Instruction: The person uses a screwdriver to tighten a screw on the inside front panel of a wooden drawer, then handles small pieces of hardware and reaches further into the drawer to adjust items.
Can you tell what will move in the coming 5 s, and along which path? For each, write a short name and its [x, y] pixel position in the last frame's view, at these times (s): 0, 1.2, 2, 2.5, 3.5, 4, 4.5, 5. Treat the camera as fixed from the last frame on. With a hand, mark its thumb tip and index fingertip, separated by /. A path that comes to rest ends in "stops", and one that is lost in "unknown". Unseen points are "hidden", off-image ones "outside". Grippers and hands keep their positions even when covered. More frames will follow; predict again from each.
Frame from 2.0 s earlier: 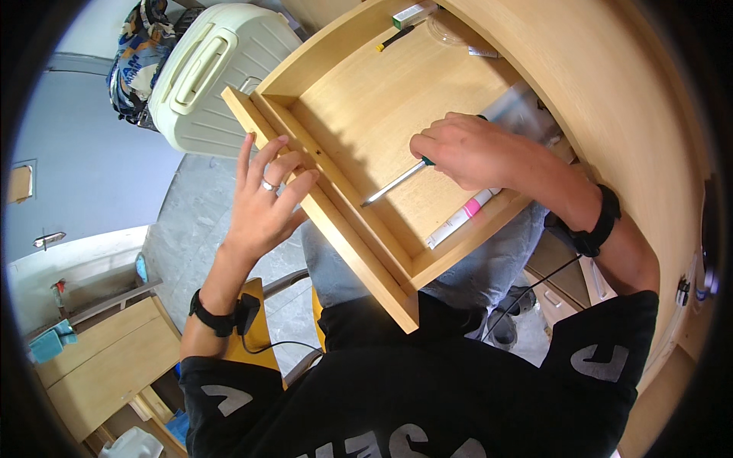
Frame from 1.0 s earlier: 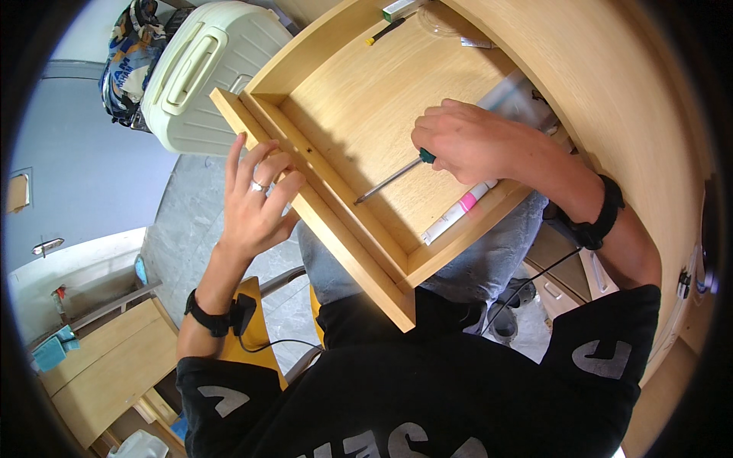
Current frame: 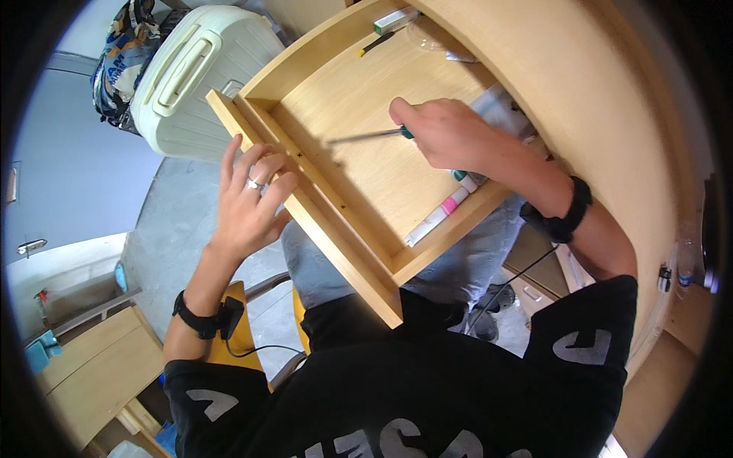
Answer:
green-handled screwdriver: [403, 132] [379, 131] stops
long metal screw: [342, 207] hidden hidden hidden [348, 203] [357, 198] [343, 160] hidden
left hand: [281, 201]/[292, 179] [281, 198]/[290, 180] [282, 200]/[295, 182] [279, 200]/[285, 181] [282, 201]/[293, 181] [286, 204]/[297, 178] [287, 206]/[300, 177] [295, 199]/[306, 173]
right hand: [426, 138]/[411, 123] [344, 204]/[359, 217] [348, 202]/[357, 215] [342, 210]/[347, 209] [361, 192]/[372, 195] [367, 191]/[363, 195] [318, 158]/[340, 167] [315, 145]/[330, 153]

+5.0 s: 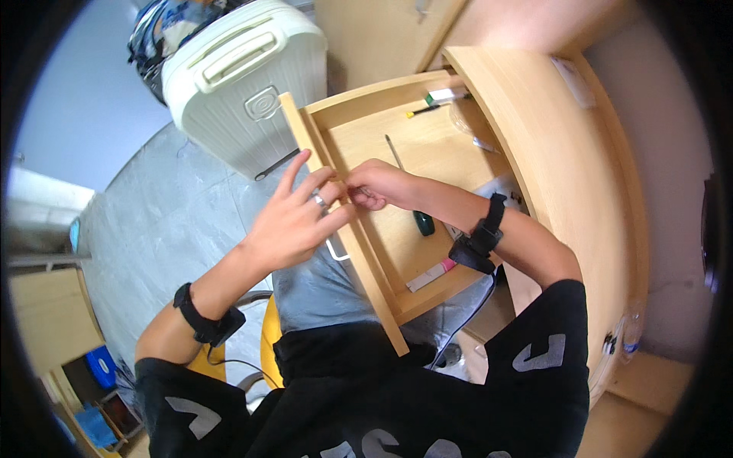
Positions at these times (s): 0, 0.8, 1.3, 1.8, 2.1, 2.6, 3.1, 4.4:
silver drawer handle: [334, 245] [343, 246] [341, 246] [340, 248] [338, 250] [342, 246] [346, 243] [351, 227]
left hand: [320, 227]/[345, 208] [344, 221]/[365, 202] [350, 217]/[371, 199] [347, 218]/[363, 205] [348, 219]/[358, 208] [346, 221]/[365, 205] [344, 216]/[375, 196] [339, 225]/[341, 215]
right hand: [345, 183]/[358, 195] [370, 166]/[364, 178] [366, 172]/[360, 175] [365, 177]/[363, 183] [368, 176]/[367, 181] [372, 177]/[372, 179] [388, 187]/[388, 190] [364, 189]/[355, 194]

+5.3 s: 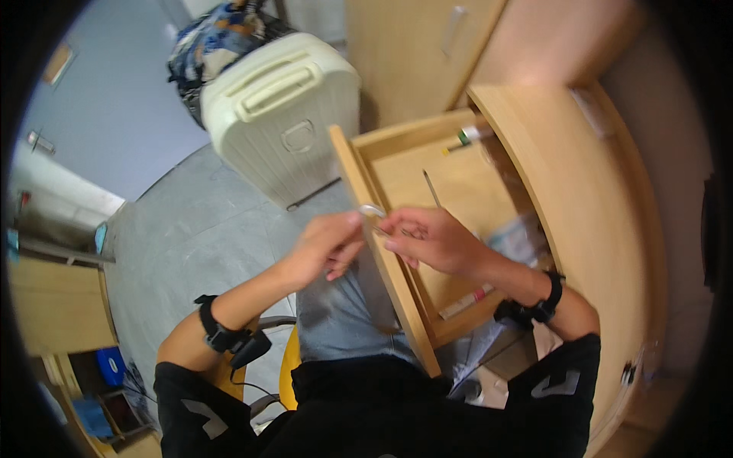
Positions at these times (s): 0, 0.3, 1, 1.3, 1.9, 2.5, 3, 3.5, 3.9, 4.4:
silver drawer handle: [364, 220] [344, 223] [353, 233] [338, 252] [500, 165] [565, 131] [560, 148] [565, 153] [573, 150] [582, 141]
left hand: [355, 211]/[349, 250] [345, 191]/[351, 231] [349, 245]/[363, 252] [357, 284]/[377, 268] [348, 223]/[363, 220] [371, 223]/[377, 232] [371, 217]/[376, 227] [373, 220]/[379, 230] [365, 207]/[373, 216] [360, 196]/[368, 206]
right hand: [390, 237]/[386, 238] [397, 224]/[392, 231] [373, 256]/[371, 251] [361, 289]/[363, 270] [489, 121]/[498, 153] [561, 94]/[559, 112] [566, 125]/[555, 120] [565, 125]/[558, 122] [580, 126]/[569, 116] [570, 123]/[558, 119]

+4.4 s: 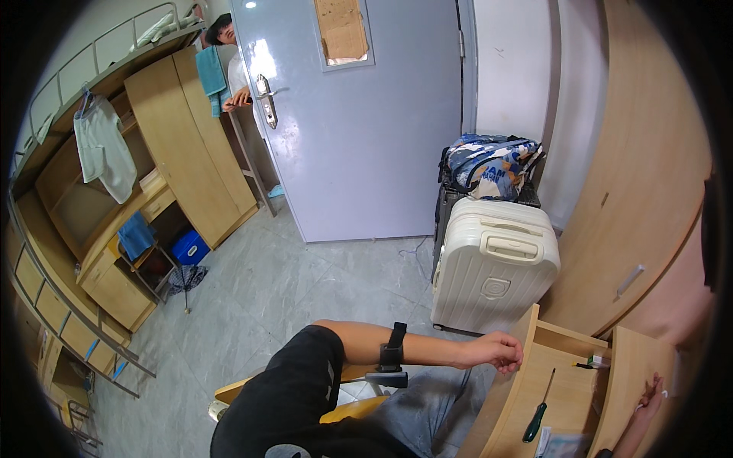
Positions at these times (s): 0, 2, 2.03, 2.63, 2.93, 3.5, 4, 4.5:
silver drawer handle: [657, 396] [653, 382] [654, 384] [650, 386] [649, 388] [641, 391] [645, 392] [649, 391]
right hand: [659, 378]/[654, 372] [649, 389]/[649, 389] [650, 390]/[650, 390] [646, 394]/[648, 393] [642, 400]/[644, 399] [637, 404]/[640, 403] [638, 402]/[644, 400] [644, 398]/[648, 399]

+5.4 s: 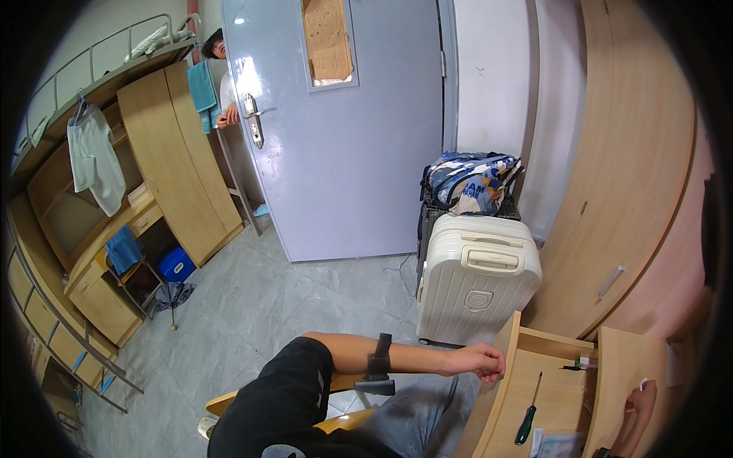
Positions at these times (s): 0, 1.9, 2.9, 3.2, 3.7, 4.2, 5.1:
silver drawer handle: [644, 384] hidden [630, 427] [626, 397] [627, 345] [634, 341] [637, 335]
long metal screw: hidden hidden [633, 415] [628, 386] hidden hidden hidden
left hand: [501, 367]/[500, 375] [497, 382]/[497, 388] [484, 365]/[483, 371] [484, 365]/[483, 371] [486, 367]/[486, 374] [488, 373]/[486, 378] [458, 430]/[507, 415]

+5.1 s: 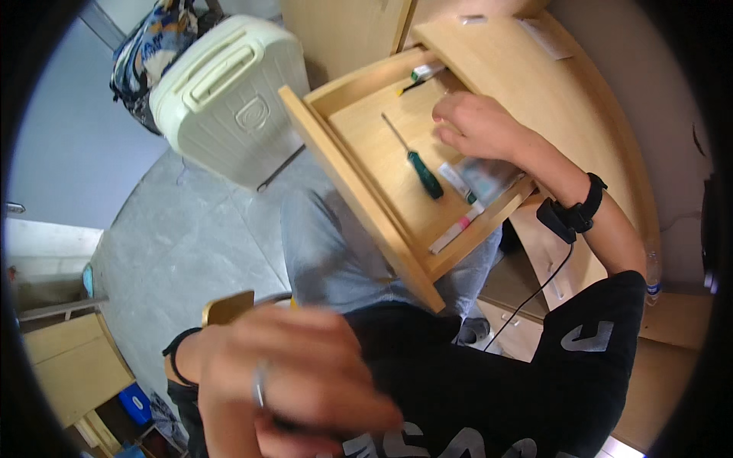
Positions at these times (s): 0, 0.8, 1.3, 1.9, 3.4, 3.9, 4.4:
green-handled screwdriver: [412, 155] [504, 189] [541, 297] [480, 351] [523, 324] [502, 288] [489, 313]
wooden drawer with stationery and tubes: [409, 172] [409, 172] [419, 172] [447, 143] [489, 141] stops
wooden drawer with white paper: [547, 252] [547, 252] [540, 270] [531, 290] [506, 343] stops
left hand: [343, 410]/[379, 397] outside [345, 283]/[373, 260] [402, 218]/[434, 191] [486, 316]/[506, 311] [511, 322]/[504, 325] [485, 332]/[476, 334]
right hand: [444, 132]/[448, 117] [511, 212]/[519, 206] [535, 303]/[541, 294] [489, 356]/[497, 341] [543, 326]/[545, 311] [545, 255]/[530, 262] [510, 282]/[507, 284]

